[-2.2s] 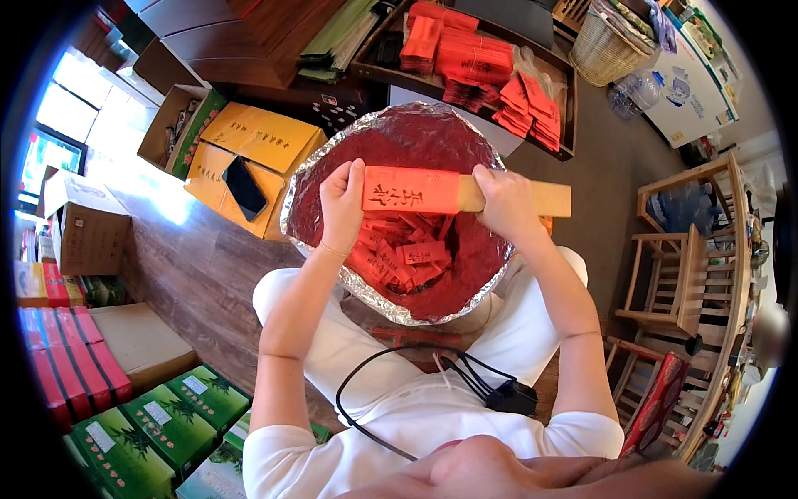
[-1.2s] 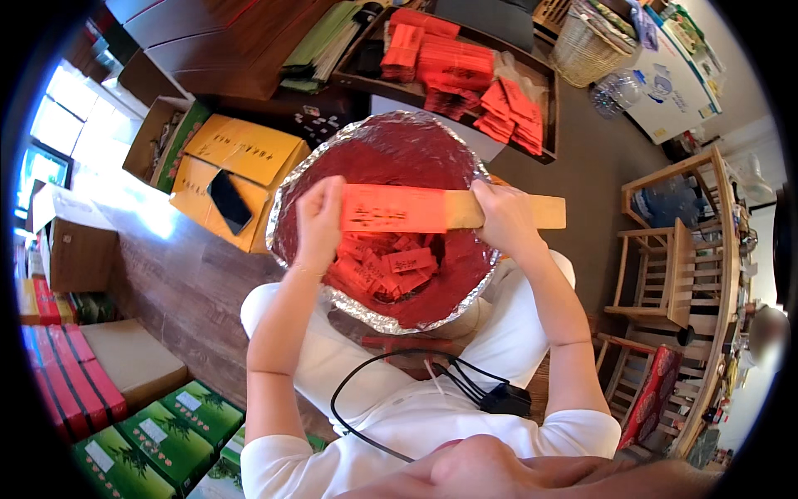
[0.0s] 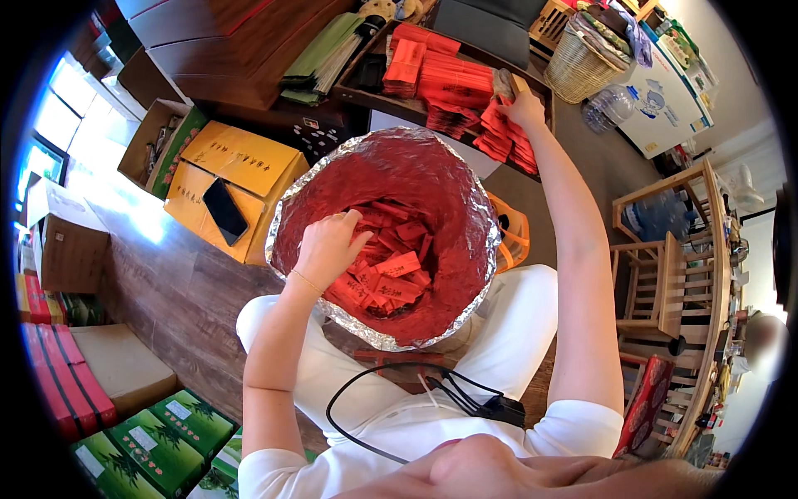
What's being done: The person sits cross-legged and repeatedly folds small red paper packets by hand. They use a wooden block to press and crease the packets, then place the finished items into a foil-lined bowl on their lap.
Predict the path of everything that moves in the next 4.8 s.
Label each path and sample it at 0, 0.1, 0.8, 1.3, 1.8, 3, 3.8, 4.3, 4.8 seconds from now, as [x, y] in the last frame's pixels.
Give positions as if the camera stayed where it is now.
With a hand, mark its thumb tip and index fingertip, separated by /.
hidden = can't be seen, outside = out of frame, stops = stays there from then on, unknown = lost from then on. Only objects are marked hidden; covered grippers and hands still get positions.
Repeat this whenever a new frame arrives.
wooden block: [529, 110] [527, 109] [539, 132] stops
red paper packet: hidden hidden [462, 156] [406, 237] [384, 210] [361, 175] [390, 179] [363, 212] [363, 206]
left hand: [368, 234]/[357, 221] [368, 235]/[355, 223] [368, 199]/[360, 203] [355, 188]/[383, 194] [381, 202]/[377, 200] [377, 213]/[369, 215] [399, 234]/[397, 227] [299, 183]/[321, 148] unknown
right hand: [496, 105]/[517, 99] [496, 106]/[516, 98] [478, 170]/[480, 167] [425, 241]/[424, 247] [406, 217]/[393, 198] [398, 230]/[386, 203] [374, 237]/[376, 205] [412, 232]/[367, 204] [381, 252]/[362, 216]

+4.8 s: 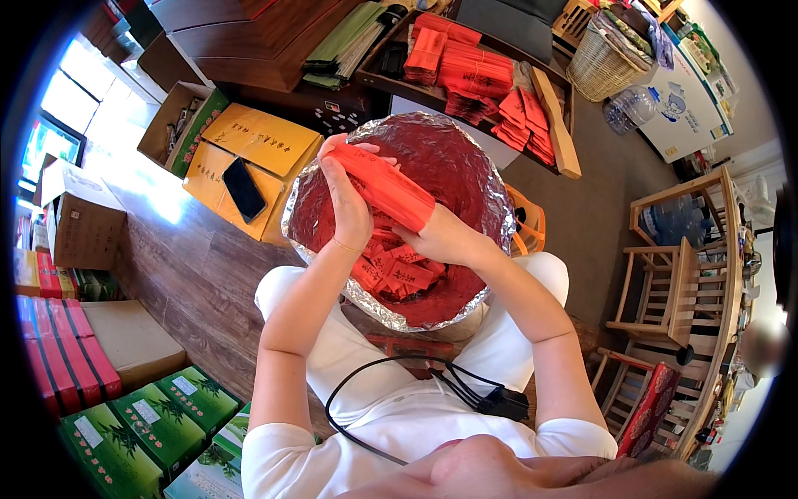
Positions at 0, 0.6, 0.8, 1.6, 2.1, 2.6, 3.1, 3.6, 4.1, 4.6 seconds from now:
wooden block: [556, 122] [556, 122] [556, 122] [556, 122] [556, 120] [516, 128] [463, 194] [454, 213] [480, 202] [480, 203]
red paper packet: [380, 186] [379, 187] [360, 181] [365, 190] [360, 179] [332, 177] [320, 173] [382, 194] [410, 194] [414, 194]
right hand: [396, 232]/[379, 195] [420, 214]/[385, 178] [390, 252]/[372, 192] [408, 249]/[383, 218] [545, 114]/[560, 102] [522, 167]/[529, 138] [470, 216]/[473, 178] [461, 228]/[460, 203] [487, 209]/[479, 187] [487, 211]/[481, 189]

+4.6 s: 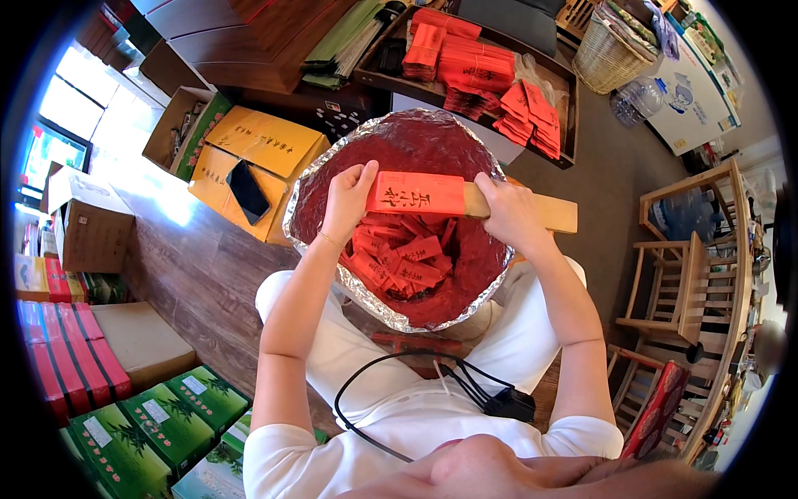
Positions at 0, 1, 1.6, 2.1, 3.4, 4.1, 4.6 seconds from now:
wooden block: [481, 201] [472, 215] [473, 209] [474, 208] [474, 214] [477, 202] [469, 206]
red paper packet: [415, 193] [406, 207] [407, 202] [409, 203] [414, 202] [413, 193] [405, 200]
left hand: [373, 162]/[373, 189] [365, 164]/[370, 189] [363, 164]/[364, 189] [366, 164]/[369, 188] [385, 204]/[386, 171] [371, 161]/[365, 181] [361, 167]/[360, 191]
right hand: [491, 209]/[484, 186] [479, 223]/[471, 197] [478, 218]/[472, 192] [479, 219]/[474, 191] [488, 223]/[483, 202] [486, 209]/[481, 190] [475, 211]/[470, 190]

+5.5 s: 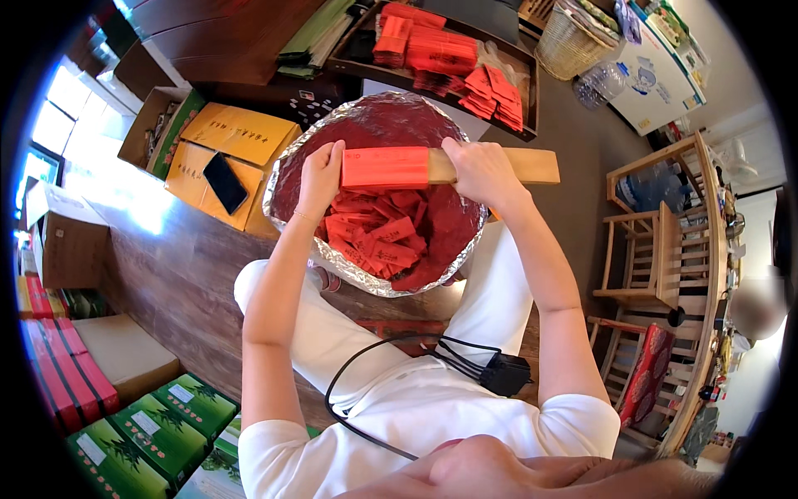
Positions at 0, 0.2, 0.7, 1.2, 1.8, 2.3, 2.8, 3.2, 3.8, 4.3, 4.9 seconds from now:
wooden block: [454, 166] [448, 157] [439, 180] [435, 187] [449, 166] [455, 164] [448, 171] [445, 171] [450, 173] [444, 175] [448, 170]
red paper packet: [385, 168] [385, 158] [379, 173] [375, 192] [393, 177] [395, 171] [391, 180] [387, 183] [385, 187] [380, 188] [373, 185]
left hand: [341, 141]/[343, 162] [332, 136]/[336, 155] [330, 136]/[330, 157] [332, 143]/[331, 166] [371, 176]/[366, 154] [349, 138]/[351, 136] [348, 143]/[341, 170] [343, 146]/[337, 173] [341, 148]/[341, 173] [337, 146]/[340, 170] [334, 146]/[338, 169]
right hand: [461, 171]/[455, 156] [455, 162]/[450, 147] [446, 187]/[438, 164] [441, 187]/[435, 168] [462, 172]/[458, 155] [467, 169]/[466, 151] [450, 178]/[452, 160] stops

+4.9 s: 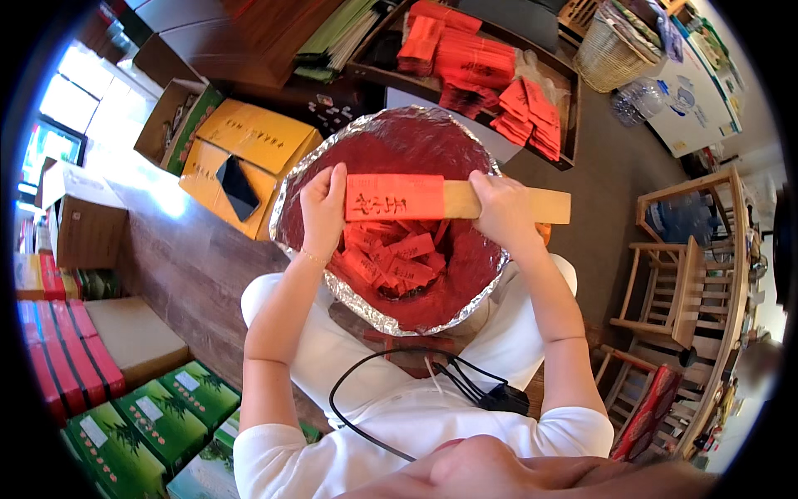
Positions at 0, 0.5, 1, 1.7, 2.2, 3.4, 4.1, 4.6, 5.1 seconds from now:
wooden block: [471, 200] [467, 202] [461, 201] [601, 154] [555, 114] [516, 99] [552, 122] stops
red paper packet: [393, 197] [402, 195] [406, 192] [373, 214] [384, 227] [382, 221] hidden hidden hidden
red paper packet: hidden hidden hidden hidden hidden hidden hidden [519, 68] [422, 188]
left hand: [346, 166]/[349, 191] [343, 169]/[353, 185] [346, 164]/[352, 188] [337, 177]/[335, 190] [385, 235]/[380, 219] [250, 172]/[213, 179] [408, 197]/[398, 155] [385, 183]/[376, 151] [391, 192]/[391, 199]
right hand: [474, 206]/[474, 187] [473, 206]/[472, 187] [476, 200]/[477, 183] [584, 172]/[597, 164] [547, 111]/[557, 102] [538, 99]/[549, 84] [537, 95]/[546, 94] [556, 95]/[546, 79] [453, 186]/[474, 145]

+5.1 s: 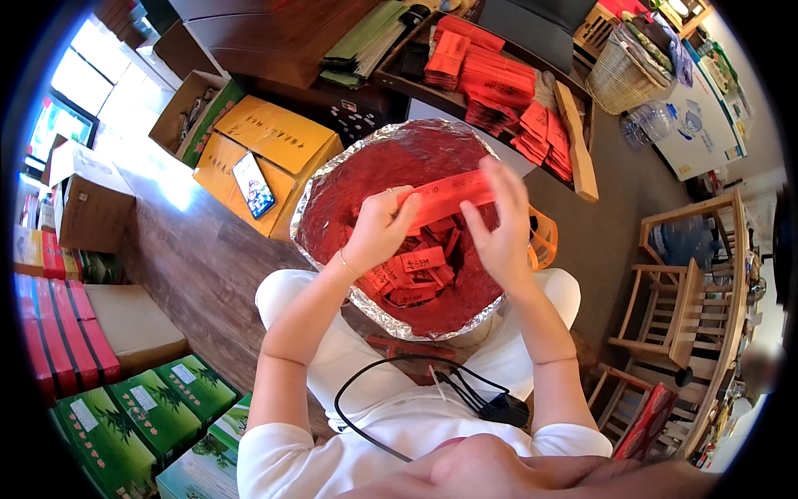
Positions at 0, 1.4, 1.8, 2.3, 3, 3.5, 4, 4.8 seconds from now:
red paper packet: [446, 197] [436, 196] [402, 176] [425, 184] [393, 206] [405, 216] [403, 203] [419, 196]
left hand: [416, 199]/[414, 206] [428, 223]/[424, 215] [408, 207]/[404, 204] [434, 235]/[435, 223] [330, 167]/[353, 143] [356, 174]/[379, 152] [330, 164]/[373, 133] [341, 160]/[372, 137]
right hand: [475, 197]/[498, 160] [445, 220]/[433, 204] [440, 237]/[428, 202] [418, 244]/[413, 200] [436, 255]/[402, 212] [414, 259]/[401, 222] [450, 235]/[411, 198] [422, 255]/[408, 202]

